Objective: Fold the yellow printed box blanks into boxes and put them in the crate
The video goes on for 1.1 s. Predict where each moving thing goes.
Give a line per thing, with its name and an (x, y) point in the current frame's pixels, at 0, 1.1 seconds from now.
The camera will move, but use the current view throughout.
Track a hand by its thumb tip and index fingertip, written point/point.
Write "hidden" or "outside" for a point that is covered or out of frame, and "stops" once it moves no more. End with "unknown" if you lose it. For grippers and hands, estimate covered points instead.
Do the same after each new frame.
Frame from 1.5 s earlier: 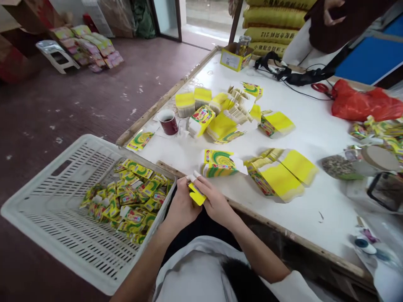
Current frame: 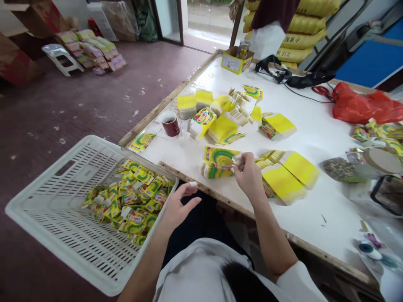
yellow printed box: (222, 158) (194, 186)
left hand: (199, 197)/(196, 184) (152, 187)/(171, 167)
right hand: (231, 166)/(235, 160) (207, 191)/(211, 191)

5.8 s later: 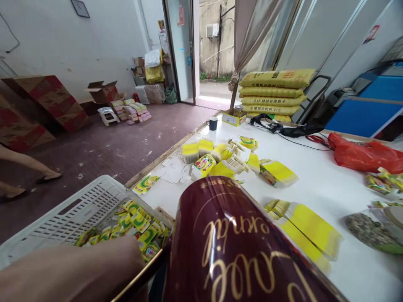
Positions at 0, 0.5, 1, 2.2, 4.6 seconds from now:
dark red mug: hidden hidden (192, 201) (170, 165) (170, 165)
yellow printed box: hidden hidden (199, 259) (204, 256) (169, 252)

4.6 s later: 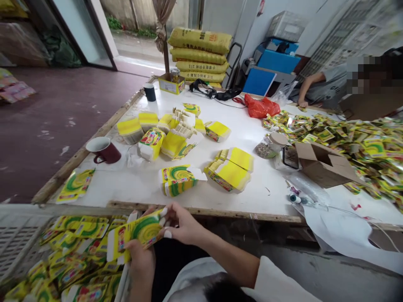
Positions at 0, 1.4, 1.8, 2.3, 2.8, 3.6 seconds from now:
yellow printed box: (139, 233) (162, 228) (172, 229) (171, 231) (161, 235) hidden
left hand: (130, 231)/(147, 208) (174, 251)/(157, 219) (180, 242)/(169, 222) (181, 245)/(165, 218) (169, 246)/(157, 225) (111, 252)/(86, 249)
right hand: (155, 239)/(164, 219) (173, 231)/(164, 230) (172, 224)/(167, 206) (170, 237)/(160, 218) (176, 234)/(163, 230) (192, 177)/(193, 173)

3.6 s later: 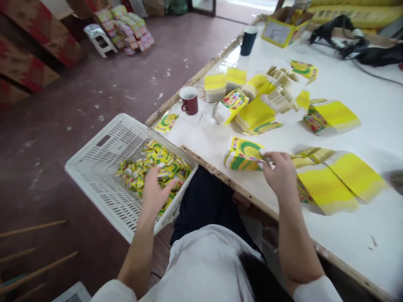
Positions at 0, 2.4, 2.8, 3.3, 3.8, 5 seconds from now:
yellow printed box: (247, 150) (214, 179) (210, 180) (206, 178) (203, 194) (215, 184)
left hand: (176, 177)/(164, 166) (203, 173)/(206, 168) (197, 171)/(198, 165) (198, 169)/(199, 164) (185, 183)/(195, 163) (222, 194)/(216, 178)
right hand: (260, 158)/(262, 155) (225, 188)/(216, 175) (220, 191)/(213, 183) (210, 190)/(206, 181) (224, 192)/(212, 192) (220, 189)/(218, 170)

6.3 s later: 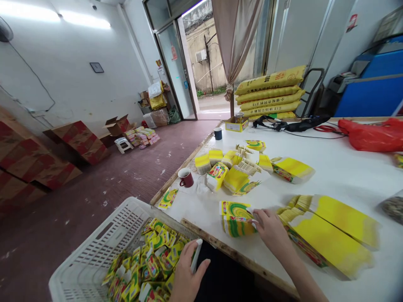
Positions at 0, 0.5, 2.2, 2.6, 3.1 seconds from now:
yellow printed box: (237, 211) (238, 211) (212, 245) (217, 248) (221, 262)
left hand: (204, 258)/(200, 243) (209, 260)/(205, 248) (202, 254)/(213, 242) (200, 246)/(201, 243) (225, 291)/(217, 248)
right hand: (256, 219)/(253, 213) (252, 221)/(250, 218) (215, 267)/(214, 248) (224, 254)/(219, 257) (224, 267)/(218, 241)

